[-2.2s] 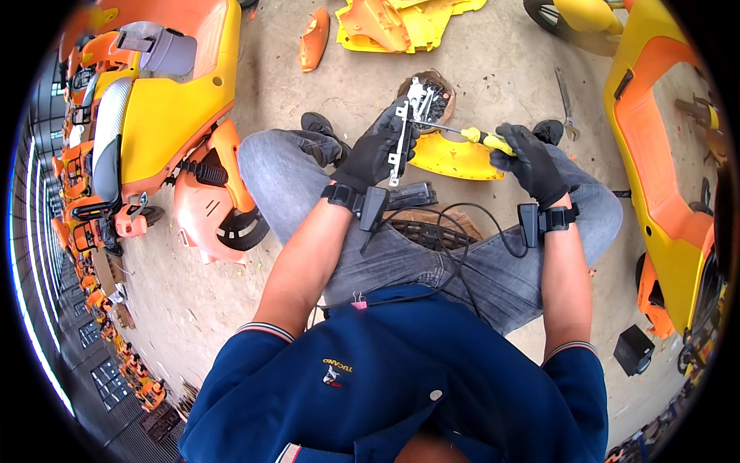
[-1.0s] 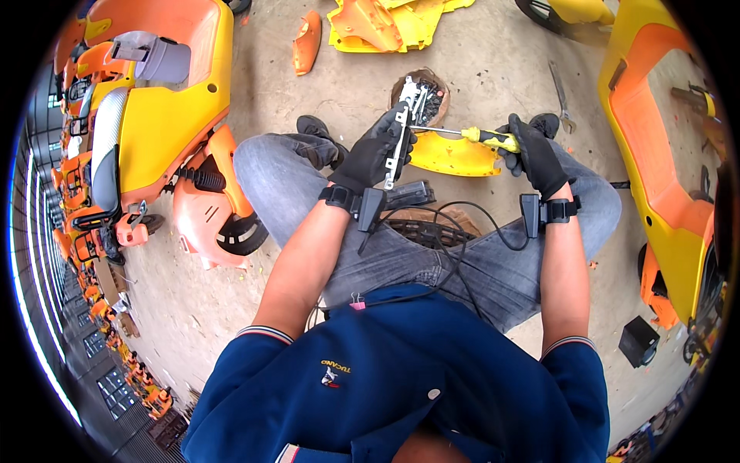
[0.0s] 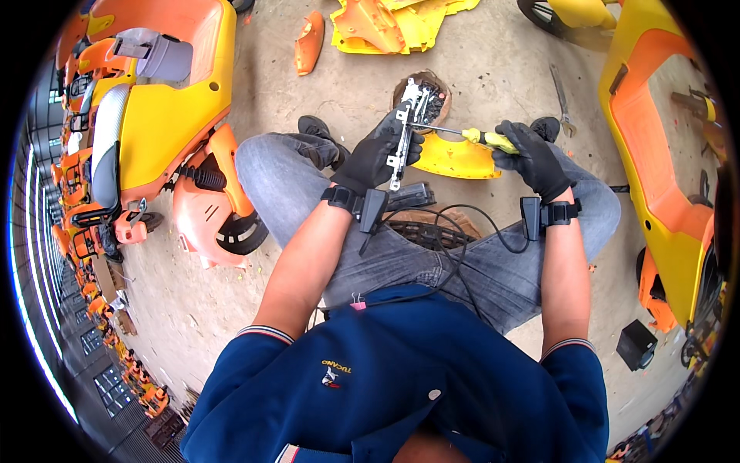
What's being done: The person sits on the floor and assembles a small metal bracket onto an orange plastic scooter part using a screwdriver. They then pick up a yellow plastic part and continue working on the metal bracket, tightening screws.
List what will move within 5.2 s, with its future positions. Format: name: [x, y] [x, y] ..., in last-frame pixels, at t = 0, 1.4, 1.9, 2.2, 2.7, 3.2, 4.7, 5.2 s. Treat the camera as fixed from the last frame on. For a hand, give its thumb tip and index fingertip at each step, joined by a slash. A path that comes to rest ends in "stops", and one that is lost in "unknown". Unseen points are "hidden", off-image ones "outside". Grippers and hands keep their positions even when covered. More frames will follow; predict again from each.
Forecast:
left hand: [400, 134]/[413, 127] [403, 138]/[415, 127] [402, 137]/[417, 130] [399, 132]/[417, 130] [399, 131]/[412, 123] [398, 131]/[413, 123] [401, 129]/[408, 112] [403, 131]/[411, 112]

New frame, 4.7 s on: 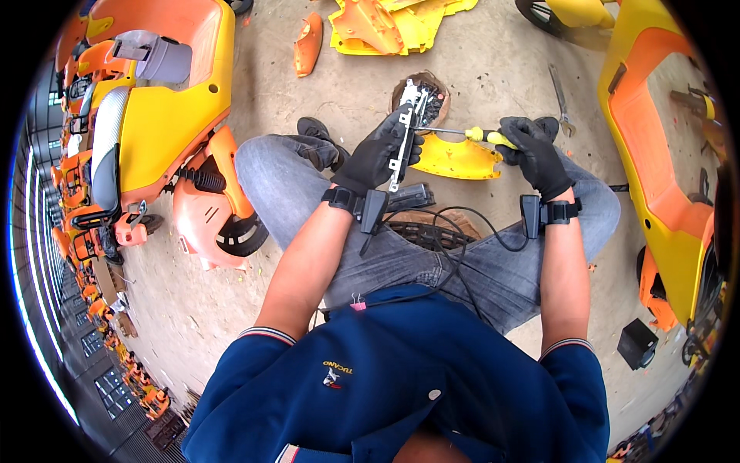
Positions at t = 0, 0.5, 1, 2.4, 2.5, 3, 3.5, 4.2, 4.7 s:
yellow-handled screwdriver: [475, 134] [482, 140] [497, 123] [468, 108] [467, 109] [463, 111] [475, 137] [483, 97] [480, 142]
left hand: [401, 130]/[408, 113] [404, 132]/[411, 113] [408, 135]/[413, 114] [402, 126]/[411, 129] [406, 124]/[412, 127] [401, 123]/[407, 126] [389, 115]/[405, 121] [386, 118]/[412, 124] [383, 118]/[411, 127]
right hand: [508, 135]/[503, 128] [516, 131]/[508, 134] [526, 130]/[524, 129] [465, 122]/[471, 125] [463, 123]/[469, 126] [461, 125]/[468, 128] [469, 155]/[473, 158] [497, 123]/[492, 114] [521, 152]/[515, 142]

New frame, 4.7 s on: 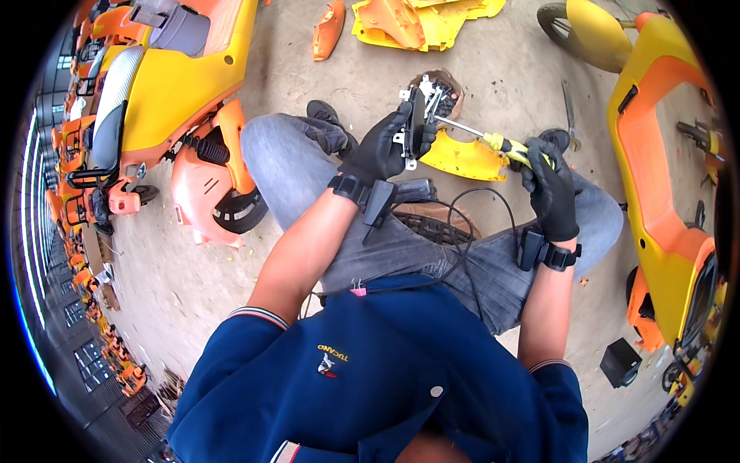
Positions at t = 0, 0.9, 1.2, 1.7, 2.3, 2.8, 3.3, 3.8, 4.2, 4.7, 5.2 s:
yellow-handled screwdriver: [494, 140] [476, 118] [476, 113] [486, 92] [523, 65] [473, 111] [467, 110] [467, 113] [468, 119] [463, 125] [467, 138]
metal bracket with black plastic piece: [413, 128] [409, 120] [403, 115] [401, 111] [402, 112] [396, 96] [395, 95] [396, 96] [397, 96] [396, 100] [401, 101]
left hand: [402, 105]/[427, 117] [400, 103]/[418, 114] [391, 98]/[414, 105] [389, 94]/[410, 101] [391, 95]/[411, 99] [383, 80]/[408, 86] [384, 82]/[404, 84] [389, 85]/[403, 87] [387, 86]/[406, 85] [389, 91]/[403, 92] [393, 94]/[409, 93]
right hand: [533, 154]/[528, 144] [513, 130]/[506, 121] [514, 119]/[505, 116] [523, 113]/[517, 102] [552, 96]/[542, 87] [514, 119]/[506, 109] [507, 113]/[499, 106] [507, 114]/[498, 108] [512, 117]/[496, 123] [500, 136]/[492, 131] [498, 149]/[489, 151]

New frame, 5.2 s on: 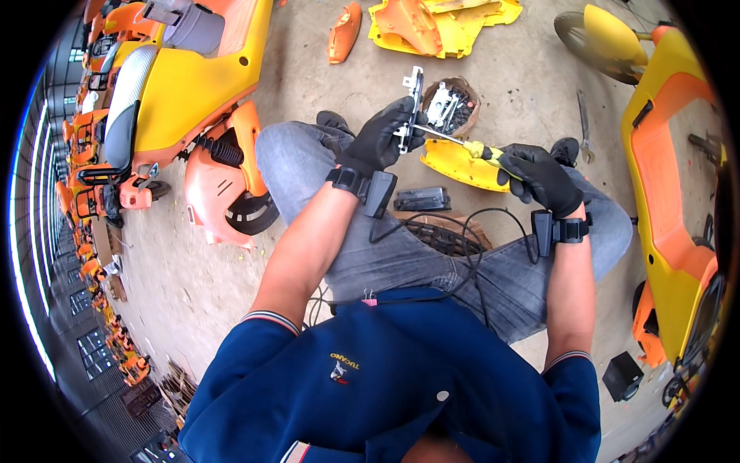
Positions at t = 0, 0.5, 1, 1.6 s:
right hand: [505, 161]/[497, 162] [497, 174]/[489, 165] [510, 125]/[495, 138] [507, 132]/[500, 136]

